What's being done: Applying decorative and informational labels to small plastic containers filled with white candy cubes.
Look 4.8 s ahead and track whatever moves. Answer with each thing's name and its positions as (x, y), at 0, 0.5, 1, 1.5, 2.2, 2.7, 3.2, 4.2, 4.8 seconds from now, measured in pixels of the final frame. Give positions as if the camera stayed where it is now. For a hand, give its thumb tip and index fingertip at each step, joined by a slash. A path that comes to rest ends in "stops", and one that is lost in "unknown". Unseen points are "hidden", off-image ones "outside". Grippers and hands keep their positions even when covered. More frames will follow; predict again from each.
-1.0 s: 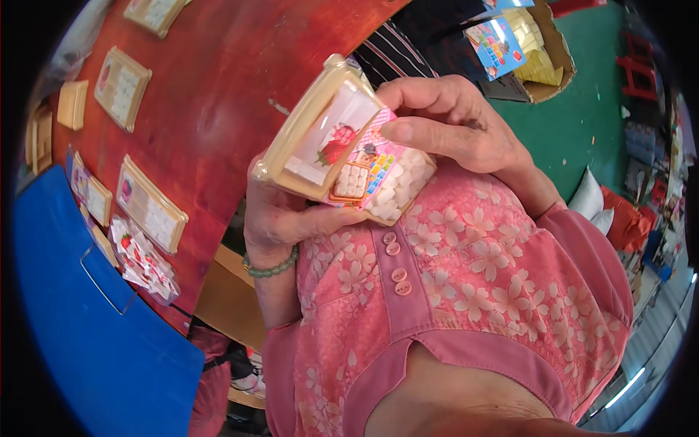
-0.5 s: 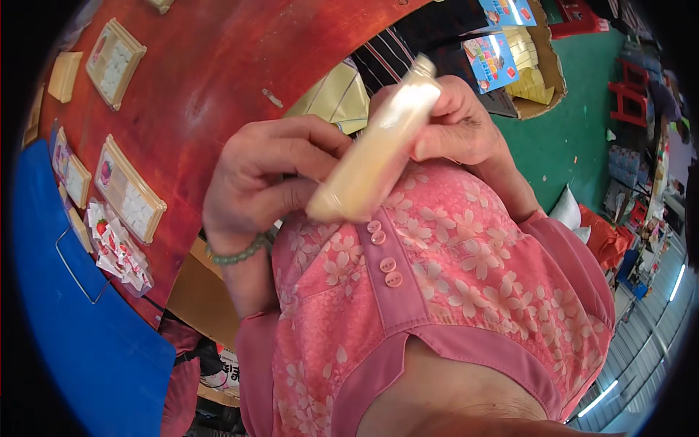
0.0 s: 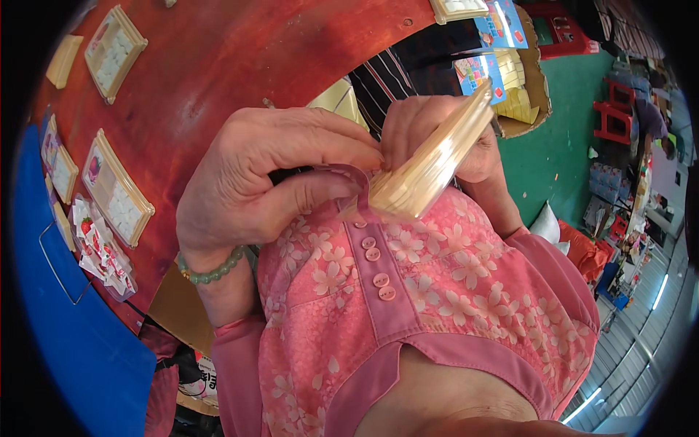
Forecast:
beige plastic candy container: (431, 155) (421, 97) (380, 152) (411, 204) (424, 214) (440, 177) (369, 93) outside outside
pink barcode label: (349, 180) (353, 114) (311, 114) (363, 152) (376, 188) (363, 153) (353, 128) outside hidden
left hand: (342, 190)/(365, 148) (256, 144)/(233, 117) (319, 157)/(299, 107) (337, 193)/(336, 152) (389, 210)/(385, 162) (383, 166)/(406, 137) (356, 138)/(346, 113) (365, 167)/(351, 116) (345, 185)/(336, 143)
right hand: (444, 157)/(415, 153) (450, 106)/(420, 84) (416, 155)/(383, 127) (440, 179)/(393, 163) (454, 182)/(408, 168) (438, 185)/(422, 129) (370, 139)/(370, 121) outside outside

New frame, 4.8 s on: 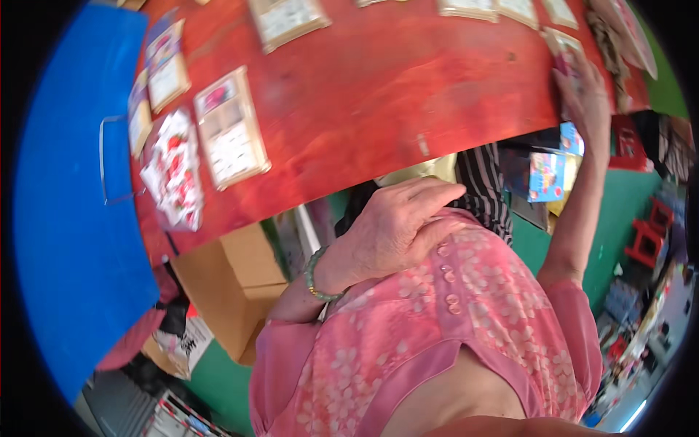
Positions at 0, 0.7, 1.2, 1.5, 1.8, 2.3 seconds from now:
beige plastic candy container: (565, 57) (579, 98) hidden hidden hidden hidden
beige plastic candy container: (230, 128) (239, 114) (351, 106) (298, 89) stops
yellow label backing sheet: (421, 172) (421, 172) (406, 165) (390, 160) (392, 154) (406, 158)
left hand: (449, 225)/(457, 193) (283, 136)/(248, 113) (398, 160)/(361, 119) (359, 180)/(344, 169) (346, 143)/(351, 135) (373, 173)/(375, 165)
right hand: (558, 70)/(574, 49) (469, 130)/(476, 103) (428, 194)/(434, 157) (411, 184)/(408, 156) (420, 191)/(417, 165) (445, 203)/(442, 184)

